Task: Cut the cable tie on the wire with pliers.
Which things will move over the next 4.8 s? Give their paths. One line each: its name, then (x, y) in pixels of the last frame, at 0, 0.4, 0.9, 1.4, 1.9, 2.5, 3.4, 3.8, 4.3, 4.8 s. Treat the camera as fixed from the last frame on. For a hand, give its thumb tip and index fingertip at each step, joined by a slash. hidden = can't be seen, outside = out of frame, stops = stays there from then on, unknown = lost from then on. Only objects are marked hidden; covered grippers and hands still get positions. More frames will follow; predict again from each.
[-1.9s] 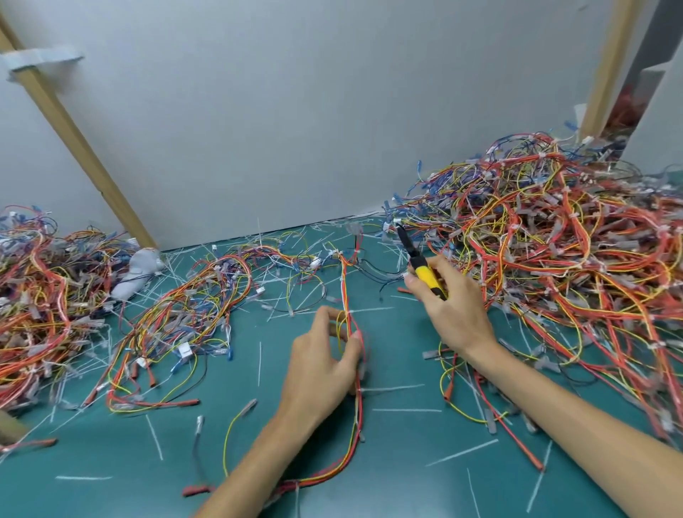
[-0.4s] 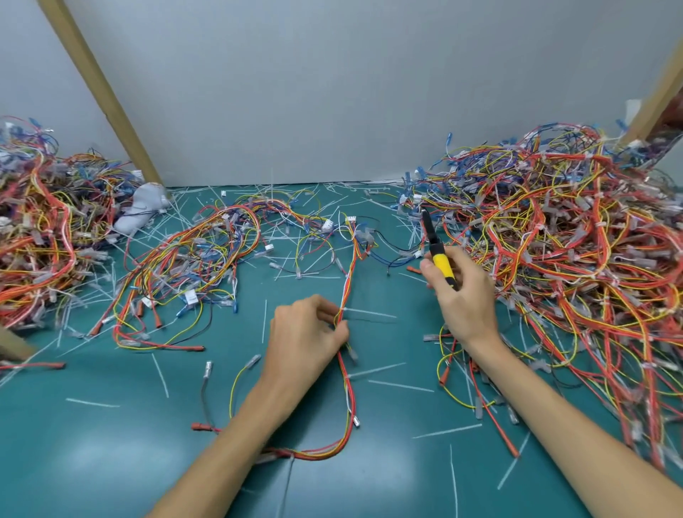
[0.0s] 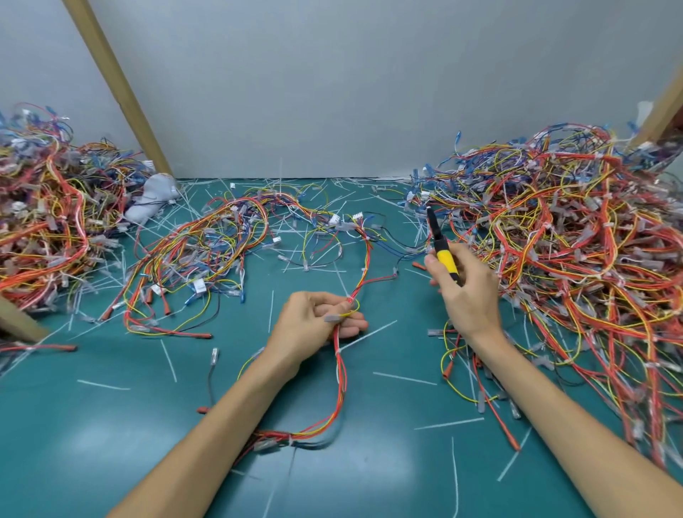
yellow and black cutting pliers: (443, 251) (436, 253) (444, 257) (425, 259) (411, 271) (395, 287) (395, 296) (394, 289) (393, 292) (389, 292)
red and yellow wire harness: (348, 303) (351, 301) (348, 293) (351, 287) (353, 288) (349, 288) (346, 283) (350, 285) (355, 285) (355, 289)
left hand: (352, 302)/(355, 309) (354, 298)/(359, 314) (350, 295)/(362, 298) (348, 297)/(365, 293) (350, 297)/(363, 297) (349, 292)/(356, 287) (354, 293)/(353, 289) (357, 297)/(356, 294) (361, 300)/(358, 296) (363, 303)/(357, 301)
right hand: (429, 252)/(432, 260) (422, 259)/(430, 269) (430, 257)/(429, 272) (414, 288)/(434, 270) (399, 288)/(409, 253) (407, 316)/(398, 270) (401, 321)/(400, 298) (401, 318)/(398, 275) (399, 318)/(397, 284) (397, 320)/(392, 284)

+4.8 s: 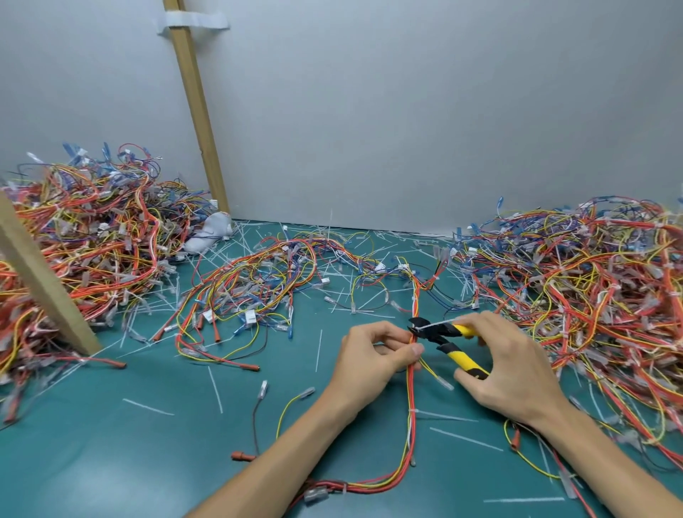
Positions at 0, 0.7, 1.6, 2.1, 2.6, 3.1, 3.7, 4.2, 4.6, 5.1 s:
right hand: (457, 371)/(451, 332) (458, 374)/(459, 340) (459, 370)/(470, 358) (459, 374)/(466, 358) (460, 372)/(468, 359) (460, 374)/(466, 358) (456, 371)/(458, 349) (457, 364)/(453, 328) (464, 355)/(453, 321) (457, 357)/(459, 332)

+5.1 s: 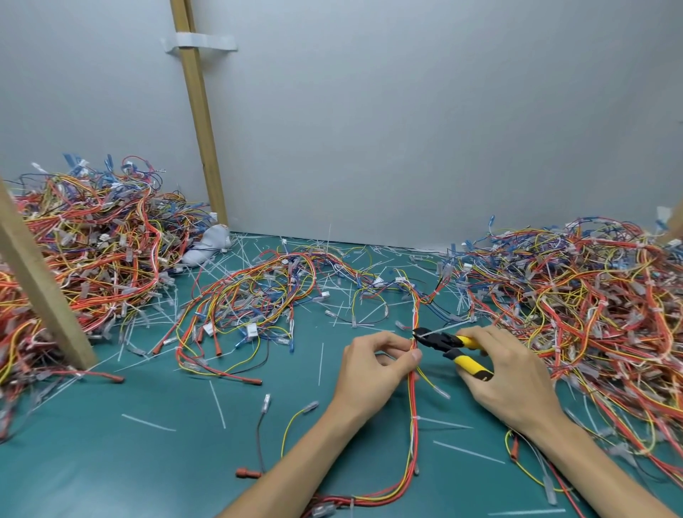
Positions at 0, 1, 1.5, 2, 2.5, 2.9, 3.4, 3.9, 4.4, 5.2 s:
yellow and black cutting pliers: (454, 349) (457, 353) (455, 351) (458, 355) (458, 354) (458, 355) (459, 356) (460, 354) (476, 337) (520, 317)
red and yellow wire harness: (414, 343) (417, 344) (418, 346) (418, 346) (419, 347) (419, 347) (418, 348) (418, 346) (418, 326) (429, 358)
left hand: (417, 353)/(416, 354) (421, 353)/(420, 355) (422, 355)/(423, 355) (420, 356)/(422, 355) (421, 356)/(424, 357) (422, 356)/(425, 358) (422, 356)/(423, 356) (421, 354)/(424, 355) (413, 354)/(424, 327) (405, 368)/(386, 380)
right hand: (456, 370)/(459, 346) (459, 370)/(470, 363) (467, 375)/(466, 347) (474, 375)/(477, 367) (474, 376)/(475, 370) (475, 375)/(472, 371) (475, 378)/(478, 374) (475, 378)/(480, 374) (479, 355)/(487, 350) (506, 326)/(489, 336)

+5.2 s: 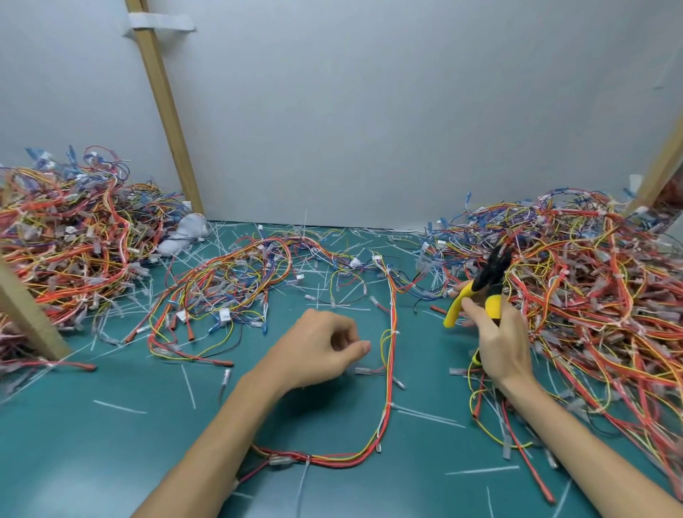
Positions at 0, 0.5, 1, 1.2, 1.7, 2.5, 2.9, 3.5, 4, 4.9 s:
yellow and black cutting pliers: (481, 288) (482, 299) (477, 304) (472, 304) (470, 304) (450, 305) (447, 297) (417, 308) (402, 324) (403, 326)
red and yellow wire harness: (393, 332) (392, 334) (415, 326) (419, 310) (386, 290) (372, 298) (391, 297) (360, 294) (364, 294) (374, 296)
left hand: (370, 343)/(352, 355) (405, 424)/(369, 404) (413, 394)/(398, 401) (419, 368)/(409, 382) (401, 316)/(411, 302) (377, 329)/(381, 339) (380, 336)/(396, 343) (358, 324)/(358, 350) (360, 330)/(354, 353) (370, 328)/(354, 354)
right hand: (468, 297)/(453, 308) (470, 289)/(455, 314) (464, 297)/(453, 321) (460, 298)/(451, 324) (458, 300)/(449, 322) (434, 326)/(435, 317) (432, 322)/(445, 310) (428, 345)/(429, 296) (419, 363)/(413, 304) (418, 362)/(416, 317)

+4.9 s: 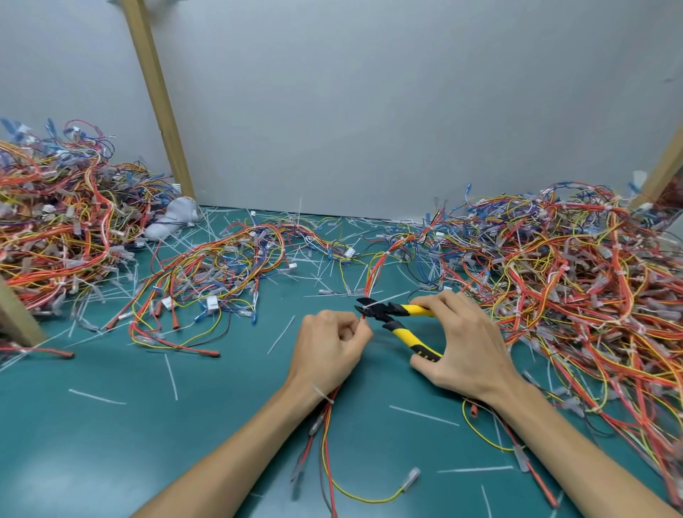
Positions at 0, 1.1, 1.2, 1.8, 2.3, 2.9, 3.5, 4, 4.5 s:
yellow and black cutting pliers: (398, 319) (402, 326) (403, 324) (411, 319) (409, 313) (408, 311) (408, 313) (412, 318) (413, 320)
red and yellow wire harness: (369, 287) (369, 289) (369, 288) (378, 285) (379, 290) stops
left hand: (364, 320)/(346, 347) (364, 318)/(371, 333) (365, 317)/(368, 334) (372, 324)/(359, 348) (369, 323)/(353, 348) (368, 325)/(351, 346) (368, 323)/(352, 345) (371, 327)/(356, 351) (373, 306)/(393, 334)
right hand: (413, 356)/(412, 310) (414, 354)/(410, 329) (415, 346)/(409, 323) (421, 335)/(425, 325) (421, 336)/(423, 303) (420, 332)/(426, 296) (423, 338)/(424, 301) (424, 337)/(432, 327) (423, 336)/(430, 330)

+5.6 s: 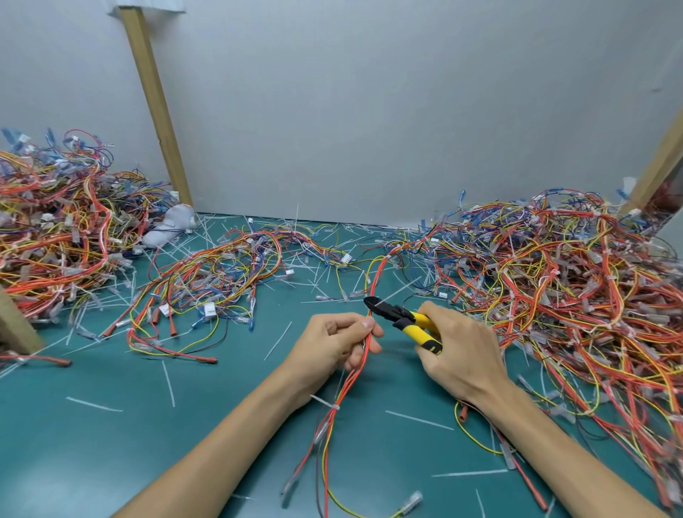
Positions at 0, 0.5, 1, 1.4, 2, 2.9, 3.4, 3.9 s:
left hand: (372, 320)/(381, 338) (371, 320)/(379, 337) (371, 320)/(379, 337) (372, 322)/(379, 339) (372, 322)/(381, 339) (370, 329)/(379, 346) (368, 334)/(379, 348) (368, 335)/(381, 346)
right hand: (417, 343)/(424, 331) (423, 343)/(424, 328) (421, 343)/(424, 329) (422, 343)/(427, 334) (420, 341)/(426, 337) (430, 341)/(417, 305) stops

